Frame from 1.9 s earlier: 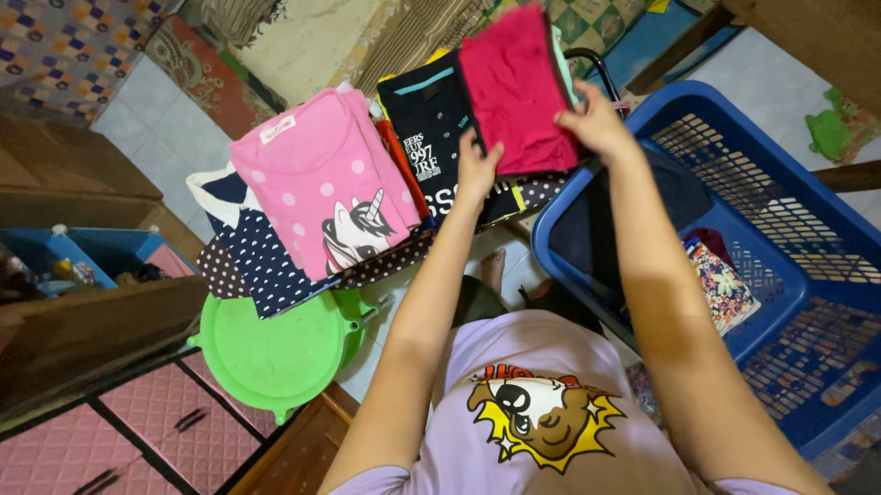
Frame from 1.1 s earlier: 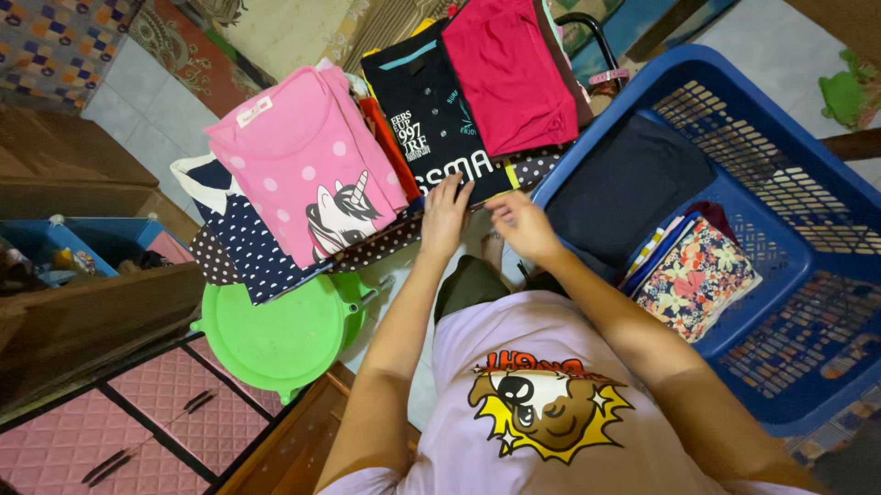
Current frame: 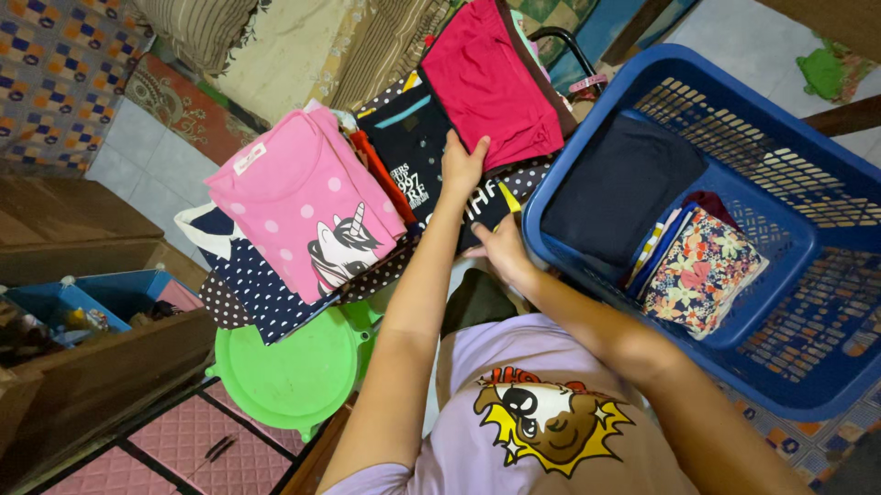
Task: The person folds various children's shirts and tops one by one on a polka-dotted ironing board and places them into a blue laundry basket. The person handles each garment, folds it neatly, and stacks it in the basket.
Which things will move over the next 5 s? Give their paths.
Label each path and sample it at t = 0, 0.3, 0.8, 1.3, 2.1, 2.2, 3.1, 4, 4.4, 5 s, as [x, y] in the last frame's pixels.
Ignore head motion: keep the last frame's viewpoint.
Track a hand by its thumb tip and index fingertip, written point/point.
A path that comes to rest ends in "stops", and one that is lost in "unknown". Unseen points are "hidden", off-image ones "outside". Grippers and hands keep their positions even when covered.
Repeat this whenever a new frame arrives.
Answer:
folded black printed shirt stack: [435, 159] [446, 198] [462, 262] [516, 278] [680, 187] [661, 184] [625, 185] stops
folded floral garments with pink bow: [702, 272] [702, 272] [702, 272] [702, 272] [702, 272] [702, 272] [719, 274] [721, 265] [717, 271] [756, 270]
left hand: [487, 139]/[459, 132] [468, 168]/[450, 149] [459, 254]/[469, 245] [522, 253]/[536, 243] [659, 174]/[647, 171] [633, 193]/[614, 186] [686, 275]/[674, 263] [693, 292]/[682, 282] [681, 281]/[669, 266] [694, 291]/[687, 270]
right hand: [475, 224]/[485, 203] [482, 243]/[492, 216] [498, 304]/[499, 271] [575, 382]/[578, 331] [684, 260]/[693, 239] [658, 244]/[674, 232] [734, 283]/[751, 280] [721, 281]/[739, 284] [717, 288]/[743, 286] [760, 286]/[793, 278]

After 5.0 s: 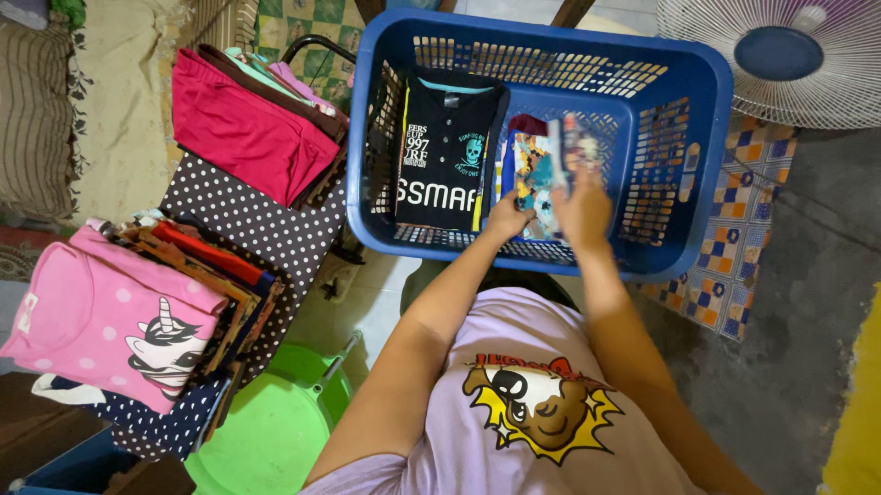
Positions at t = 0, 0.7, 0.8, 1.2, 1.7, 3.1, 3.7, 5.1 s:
folded floral garments with pink bow: [581, 168] [549, 189] [549, 191] [569, 189] [586, 192] [215, 252] [246, 246] [186, 256]
left hand: [533, 214]/[523, 198] [533, 185]/[513, 186] [533, 184]/[512, 181] [564, 180]/[532, 166] [574, 195]/[560, 157] [262, 274]/[212, 275] [286, 272]/[279, 267] [218, 171]/[234, 143]
right hand: [558, 188]/[577, 168] [563, 190]/[569, 202] [556, 196]/[560, 198] [575, 193]/[570, 198] [631, 177]/[574, 163] [272, 260]/[243, 232] [263, 235]/[228, 208] [244, 218]/[221, 201]

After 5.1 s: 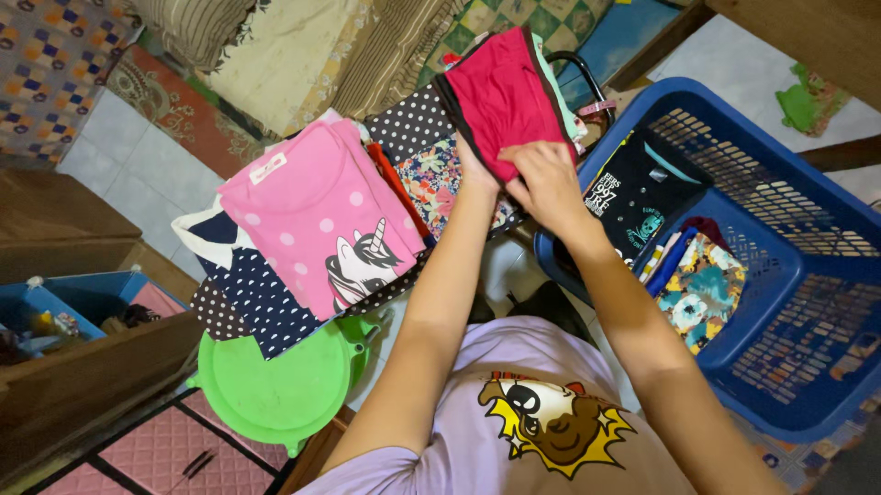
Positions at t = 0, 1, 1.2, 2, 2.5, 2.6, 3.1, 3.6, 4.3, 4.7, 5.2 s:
folded crimson and brown shorts: [509, 104] [381, 195] [382, 192] [499, 223] [449, 157] [449, 157] [443, 153] [453, 168] stops
folded floral garments with pink bow: [438, 184] [484, 186] [485, 162] [536, 86] [536, 86] [536, 86] [536, 86] [536, 86] [541, 83] [532, 96] [519, 104]
left hand: [465, 112]/[494, 96] [319, 219]/[335, 172] [318, 221]/[337, 172] [476, 233]/[454, 212] [452, 202]/[422, 162] [455, 217]/[430, 169] [452, 179]/[439, 156] [476, 144]/[471, 135] [494, 94]/[488, 93] [496, 69]/[486, 72] [476, 84]/[463, 84]
right hand: [508, 182]/[506, 157] [475, 209]/[483, 186] [490, 176]/[494, 146] [502, 229]/[507, 190] [480, 190]/[473, 139] [486, 181]/[471, 154] [465, 169]/[447, 152] [512, 142]/[509, 127] [556, 146]/[553, 137] [537, 168]/[544, 154] [561, 141]/[583, 116]

